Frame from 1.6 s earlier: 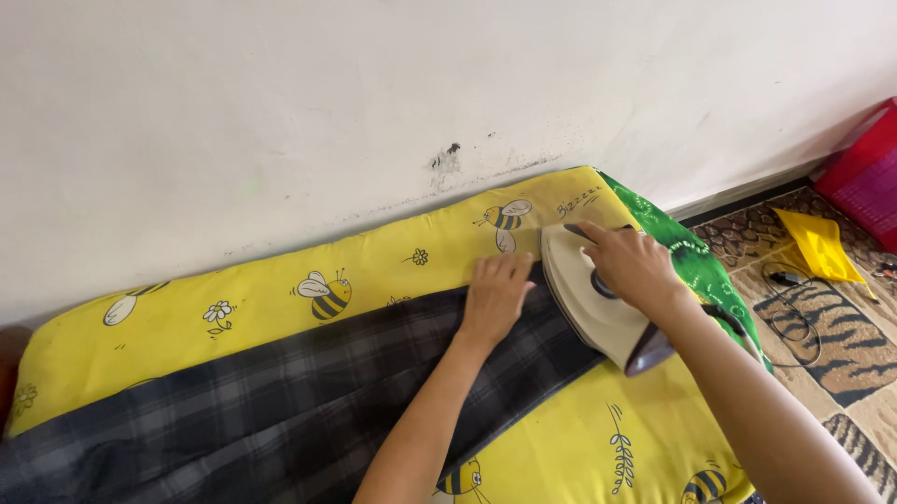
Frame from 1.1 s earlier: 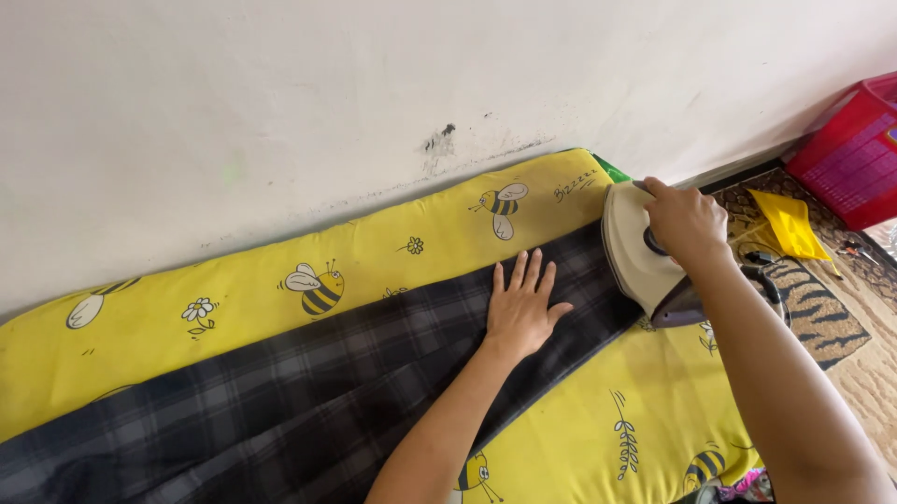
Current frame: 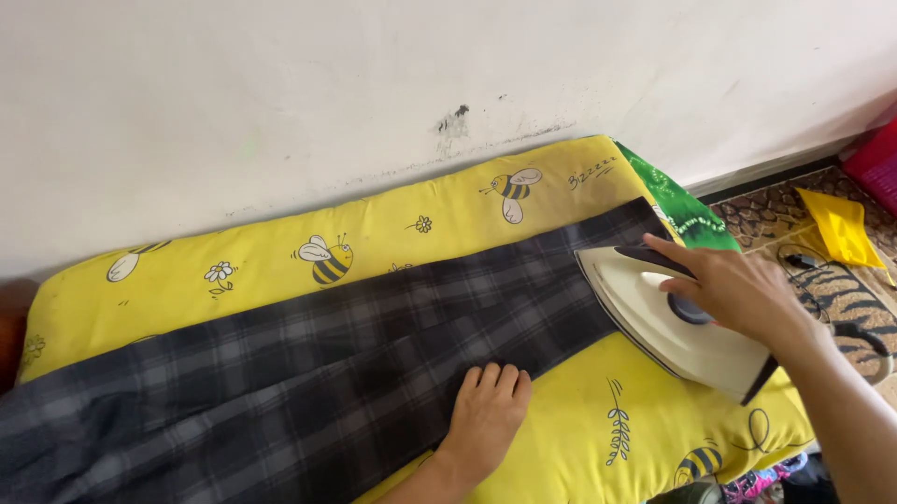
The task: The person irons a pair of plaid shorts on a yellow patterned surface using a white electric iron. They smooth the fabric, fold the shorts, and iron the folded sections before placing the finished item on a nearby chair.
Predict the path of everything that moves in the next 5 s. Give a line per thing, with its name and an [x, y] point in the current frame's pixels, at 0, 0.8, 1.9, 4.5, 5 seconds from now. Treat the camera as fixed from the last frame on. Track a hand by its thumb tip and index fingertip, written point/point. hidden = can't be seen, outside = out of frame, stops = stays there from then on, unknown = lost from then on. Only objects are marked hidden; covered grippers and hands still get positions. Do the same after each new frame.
white and purple electric iron: [673, 314] [598, 310] [634, 316] [590, 155] [590, 155]
dark plaid trousers: [301, 381] [310, 386] [306, 380] hidden [468, 365]
left hand: [515, 392]/[522, 376] [493, 406]/[499, 397] [477, 416]/[484, 406] unknown
right hand: [659, 279]/[650, 234] [563, 321]/[597, 284] [585, 293]/[637, 284] unknown

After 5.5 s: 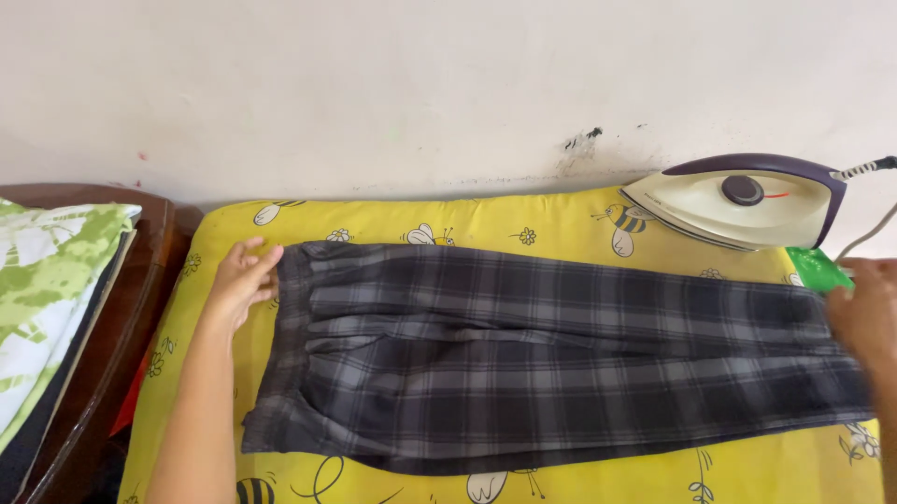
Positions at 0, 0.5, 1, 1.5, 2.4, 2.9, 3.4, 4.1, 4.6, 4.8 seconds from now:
dark plaid trousers: [540, 357] [548, 352] [514, 349] [509, 354] [512, 359] [538, 345] stops
left hand: [286, 243]/[266, 240] [298, 300]/[271, 266] [281, 456]/[259, 374] [295, 401]/[284, 361] [293, 382]/[306, 384] [264, 403]/[306, 382] [308, 445]/[310, 397] [352, 276]/[354, 279] [335, 260]/[321, 264] [329, 250]/[321, 247]
right hand: [839, 280]/[837, 252] [516, 305]/[512, 269] [498, 328]/[501, 304] [452, 414]/[446, 410] [454, 434]/[434, 431] [541, 425]/[500, 412] [724, 451]/[686, 429] [540, 285]/[538, 258] [549, 276]/[540, 264] [511, 293]/[509, 268]

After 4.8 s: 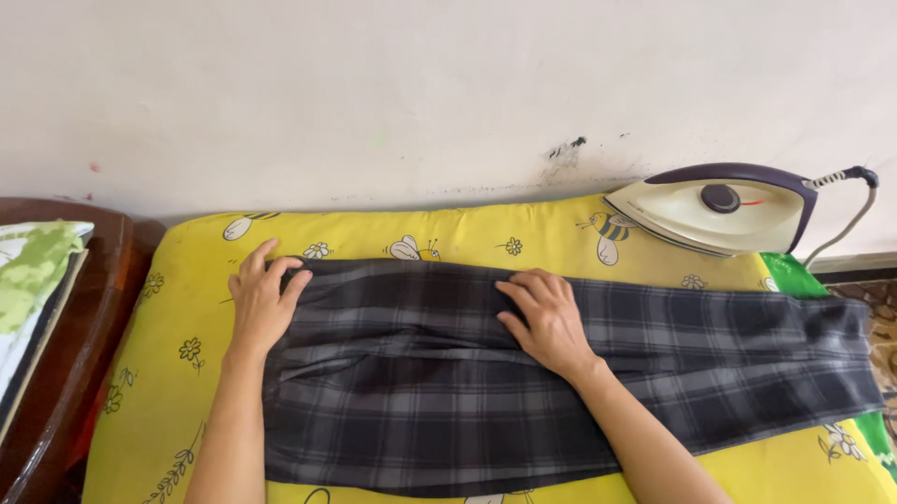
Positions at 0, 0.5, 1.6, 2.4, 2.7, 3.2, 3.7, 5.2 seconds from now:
white and purple electric iron: [715, 207] [715, 207] [715, 207] [426, 281] [391, 286] [408, 293] [440, 350] [513, 460]
dark plaid trousers: [533, 372] [519, 372] [511, 375] [503, 376] [499, 379] [492, 382] [504, 402] [487, 373]
left hand: [307, 271]/[297, 268] [269, 269]/[233, 240] [276, 325]/[269, 292] [268, 322]/[244, 274] [262, 323]/[236, 271] [261, 326]/[233, 268] [265, 339]/[238, 303] [250, 412]/[220, 334]
right hand: [500, 314]/[498, 288] [496, 322]/[490, 284] [640, 204]/[640, 169] [390, 292]/[414, 250] [346, 294]/[377, 254] [358, 295]/[395, 260] [384, 357]/[434, 315] [470, 458]/[513, 433]

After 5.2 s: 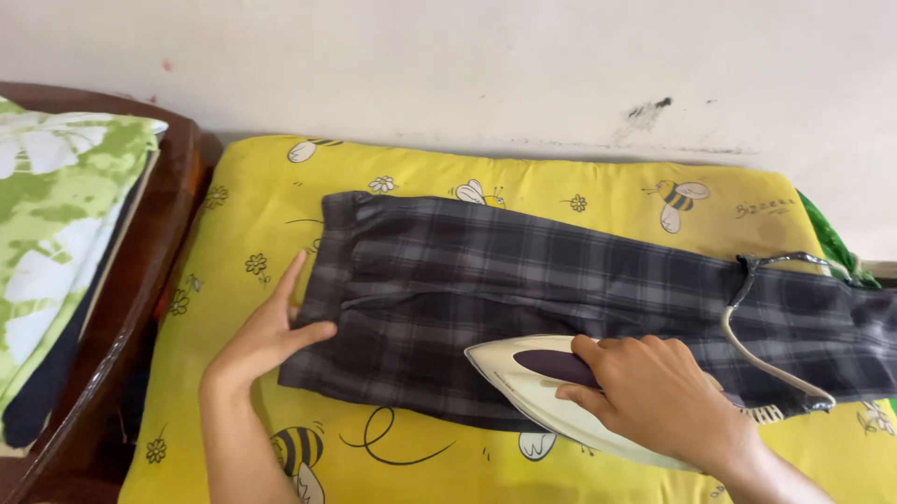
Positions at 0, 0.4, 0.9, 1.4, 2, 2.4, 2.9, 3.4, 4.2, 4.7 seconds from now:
white and purple electric iron: [596, 395] [443, 389] [640, 439] [689, 324] [513, 304] [713, 340] [548, 376] [779, 420] [713, 331] [616, 263]
dark plaid trousers: [568, 315] [567, 313] [568, 322] [570, 325] [574, 329] [573, 329] [584, 322] [572, 333] stops
left hand: [339, 325]/[304, 250] [329, 325]/[322, 263] [330, 326]/[315, 261] [352, 261]/[305, 227] [350, 246]/[299, 219] [351, 243]/[300, 216] [351, 244]/[300, 219] stops
right hand: [558, 387]/[596, 371] [401, 415]/[429, 383] [622, 438]/[630, 404] [656, 287]/[678, 272] [471, 288]/[492, 264] [687, 355]/[737, 338] [503, 414]/[540, 380] [756, 439]/[805, 425] [666, 300]/[719, 299] [585, 257]/[612, 232]

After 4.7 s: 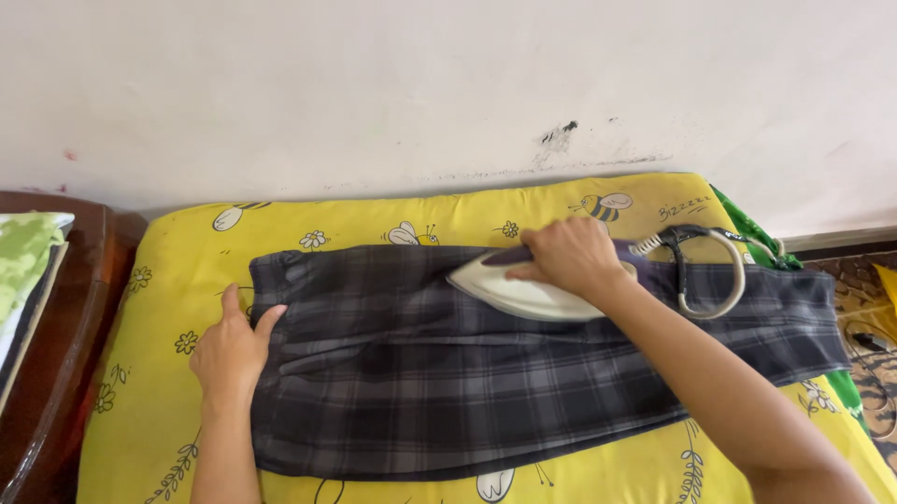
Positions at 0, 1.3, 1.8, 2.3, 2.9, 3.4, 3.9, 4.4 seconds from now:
white and purple electric iron: [544, 281] [563, 388] [717, 419] [601, 406] [666, 412] [687, 291] [748, 378] [680, 349]
dark plaid trousers: [521, 353] [513, 359] [508, 361] stops
right hand: [514, 280]/[538, 252] [535, 411]/[570, 377] [691, 433]/[730, 409] [577, 434]/[610, 394] [624, 394]/[666, 373] [654, 253]/[701, 257] [723, 383]/[760, 361] [658, 346]/[702, 324]

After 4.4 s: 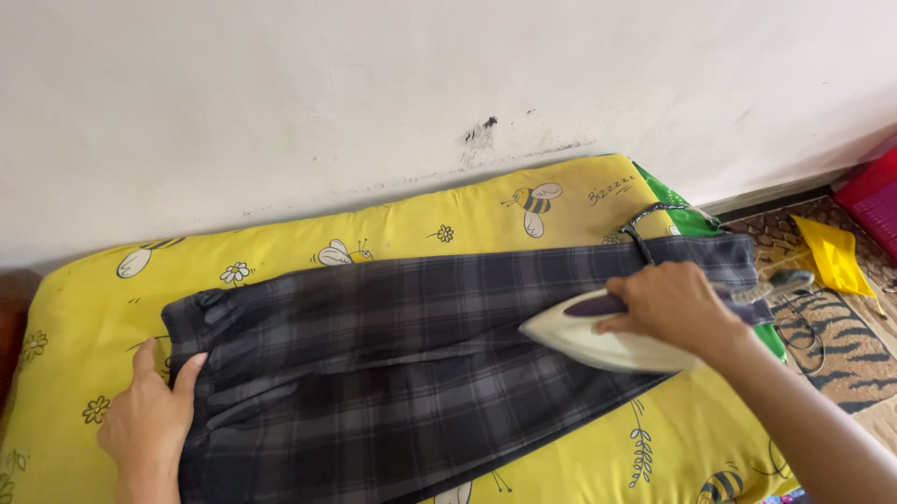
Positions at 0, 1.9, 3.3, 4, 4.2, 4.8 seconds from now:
white and purple electric iron: [619, 329] [591, 181] stops
dark plaid trousers: [455, 367] [352, 404] [354, 403] [348, 384] [338, 387] [338, 387]
right hand: [595, 332]/[633, 305] [689, 286]/[719, 290] [659, 253]/[689, 256] [615, 257]/[634, 235] [569, 324]/[564, 279] [593, 166]/[590, 133]

